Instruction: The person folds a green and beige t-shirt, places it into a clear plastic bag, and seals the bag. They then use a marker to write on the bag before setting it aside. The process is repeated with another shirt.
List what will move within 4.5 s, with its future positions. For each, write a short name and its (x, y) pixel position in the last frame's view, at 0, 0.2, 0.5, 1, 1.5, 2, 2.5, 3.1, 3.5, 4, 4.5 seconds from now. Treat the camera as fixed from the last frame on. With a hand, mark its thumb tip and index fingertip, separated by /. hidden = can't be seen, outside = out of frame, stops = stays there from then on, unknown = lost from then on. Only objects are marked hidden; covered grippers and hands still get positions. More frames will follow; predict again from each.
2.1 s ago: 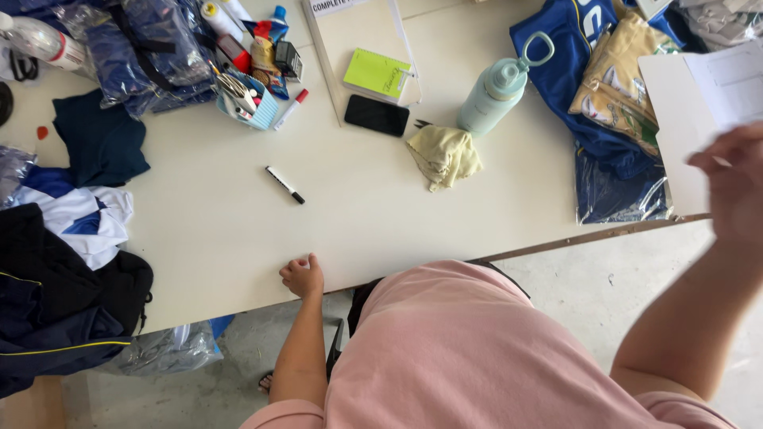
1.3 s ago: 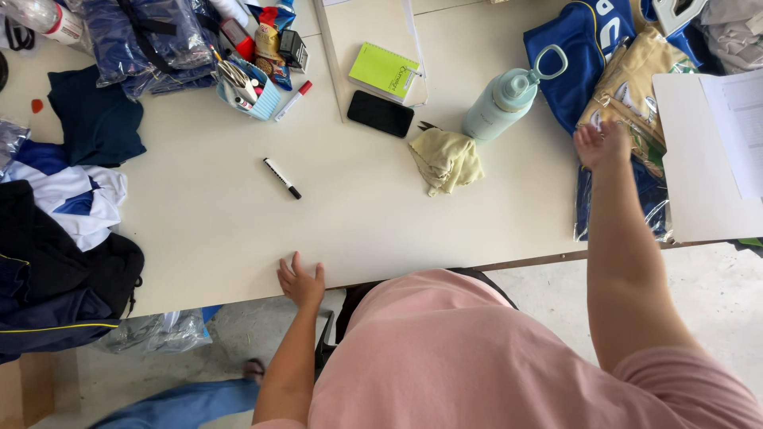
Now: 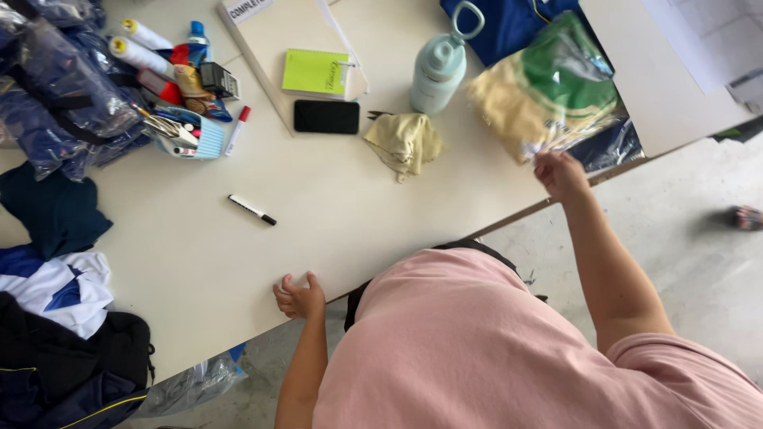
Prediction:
green and beige shirt in clear plastic bag: (542, 93) (513, 143) (496, 159) (446, 180) (351, 230) (344, 224) (348, 219) (350, 220) (342, 224) stops
green and beige shirt in clear plastic bag: (570, 66) (552, 118) (532, 150) stops
left hand: (310, 272)/(284, 274) (306, 272)/(279, 278) (307, 277)/(280, 281) (328, 281)/(303, 274) (333, 285)/(323, 273) (366, 297)/(361, 274) (325, 270)/(324, 266) (356, 251)/(361, 209) (353, 252)/(360, 211) (354, 243)/(350, 205) (349, 242)/(341, 214)
right hand: (539, 153)/(542, 154) (530, 199)/(531, 200) (533, 207)/(536, 208) (427, 241)/(429, 235) (401, 263)/(419, 263) (387, 231)/(382, 204) (388, 237)/(383, 222) (404, 217)/(407, 214) (398, 233)/(393, 233) (385, 263)/(384, 240) (382, 286)/(372, 283)

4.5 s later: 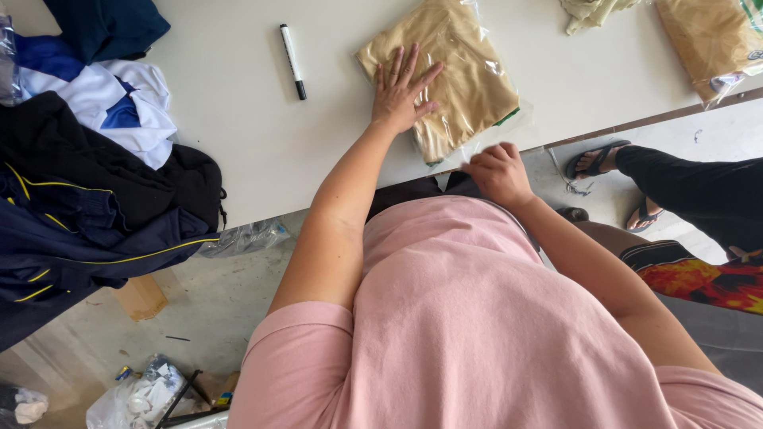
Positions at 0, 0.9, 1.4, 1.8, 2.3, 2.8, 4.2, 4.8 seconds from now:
green and beige shirt in clear plastic bag: (440, 81) (420, 112) (430, 119) (426, 120) (421, 123) (414, 123) (416, 132) (423, 131)
left hand: (437, 107)/(438, 65) (353, 125)/(331, 116) (366, 132)/(362, 131) (363, 131)/(361, 130) (360, 130)/(357, 128) (447, 109)/(429, 87) (430, 119)/(424, 98) (410, 124)/(402, 93)
right hand: (474, 174)/(464, 168) (520, 82)/(510, 73) (499, 99)/(500, 89) (475, 113)/(476, 108) (461, 137)/(443, 122) (451, 130)/(433, 126) (459, 147)/(452, 131) (469, 136)/(471, 136)

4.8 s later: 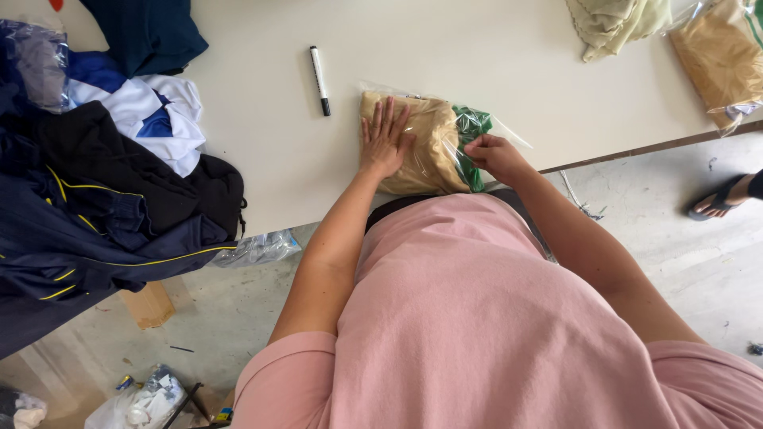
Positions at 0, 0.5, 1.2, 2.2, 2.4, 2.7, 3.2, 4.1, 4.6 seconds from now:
right hand: (469, 148)/(471, 149) (469, 150)/(459, 143) (454, 150)/(446, 149) (481, 164)/(485, 153) (511, 158)/(511, 153) (499, 143)/(498, 134) (515, 147)/(515, 144) (487, 156)/(494, 149) (502, 163)/(501, 155)

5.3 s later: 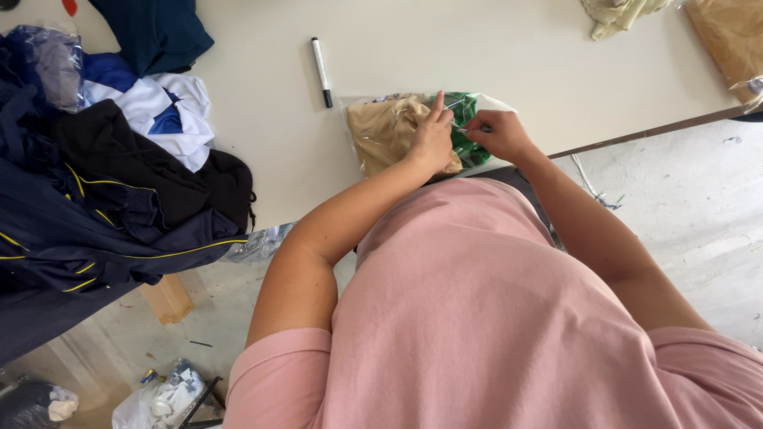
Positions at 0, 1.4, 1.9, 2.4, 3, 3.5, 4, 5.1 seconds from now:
left hand: (442, 147)/(431, 137) (440, 147)/(436, 137) (444, 148)/(435, 138) (447, 152)/(438, 149) (436, 156)/(421, 157) (460, 130)/(443, 134) (446, 127)/(444, 124) (450, 142)/(444, 124)
right hand: (470, 136)/(472, 133) (481, 138)/(481, 134) (471, 142)/(454, 133) (470, 143)/(460, 141) (454, 133)/(456, 133) (474, 128)/(469, 128) (484, 116)/(480, 122) (491, 88)/(485, 89)

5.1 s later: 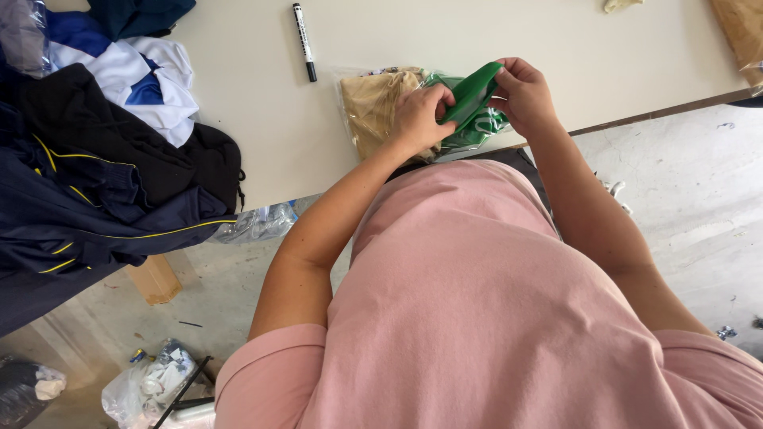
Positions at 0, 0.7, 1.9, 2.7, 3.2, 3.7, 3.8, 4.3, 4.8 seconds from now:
left hand: (455, 124)/(449, 106) (455, 107)/(446, 106) (441, 85)/(436, 89) (442, 112)/(449, 117) (449, 102)/(454, 98) (447, 71)/(453, 62) (450, 56)/(454, 52) (382, 86)/(376, 76) (383, 132)/(361, 113)
right hand: (501, 67)/(494, 69) (503, 68)/(492, 70) (522, 61)/(498, 77) (517, 95)/(512, 85) (482, 116)/(491, 94) (461, 131)/(455, 113) (461, 122)/(460, 105) (447, 111)/(454, 117) (444, 101)/(443, 108)

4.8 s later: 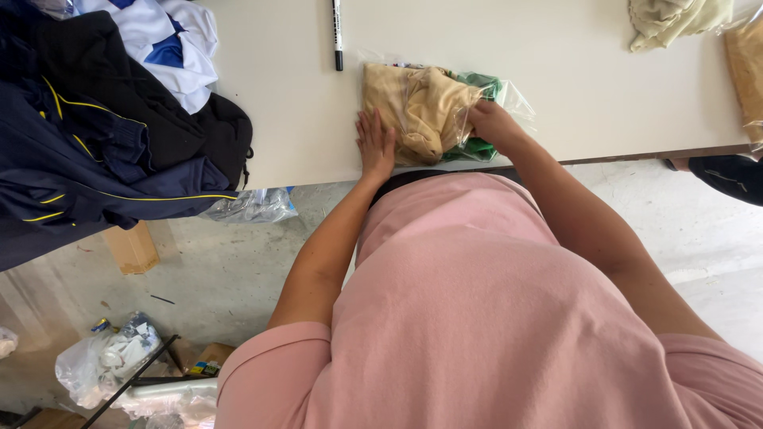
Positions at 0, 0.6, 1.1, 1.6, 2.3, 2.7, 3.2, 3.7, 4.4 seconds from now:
green and beige shirt in clear plastic bag: (429, 112) (434, 105) (445, 113) (464, 112) (474, 89) (474, 85) (466, 94) (462, 94) (447, 111)
left hand: (395, 130)/(374, 108) (397, 116)/(372, 88) (397, 114)/(372, 89) (425, 100)/(399, 66) (476, 53)/(480, 34) (506, 59)/(493, 32) (518, 59)/(525, 42) (500, 55)/(524, 8) (475, 109)/(482, 85)
right hand: (461, 107)/(458, 114) (481, 115)/(488, 98) (541, 120)/(536, 107) (578, 120)/(573, 102) (543, 113)/(538, 123) (533, 105)/(530, 121) (545, 103)/(548, 88) (508, 106)/(523, 84) (484, 125)/(492, 100)

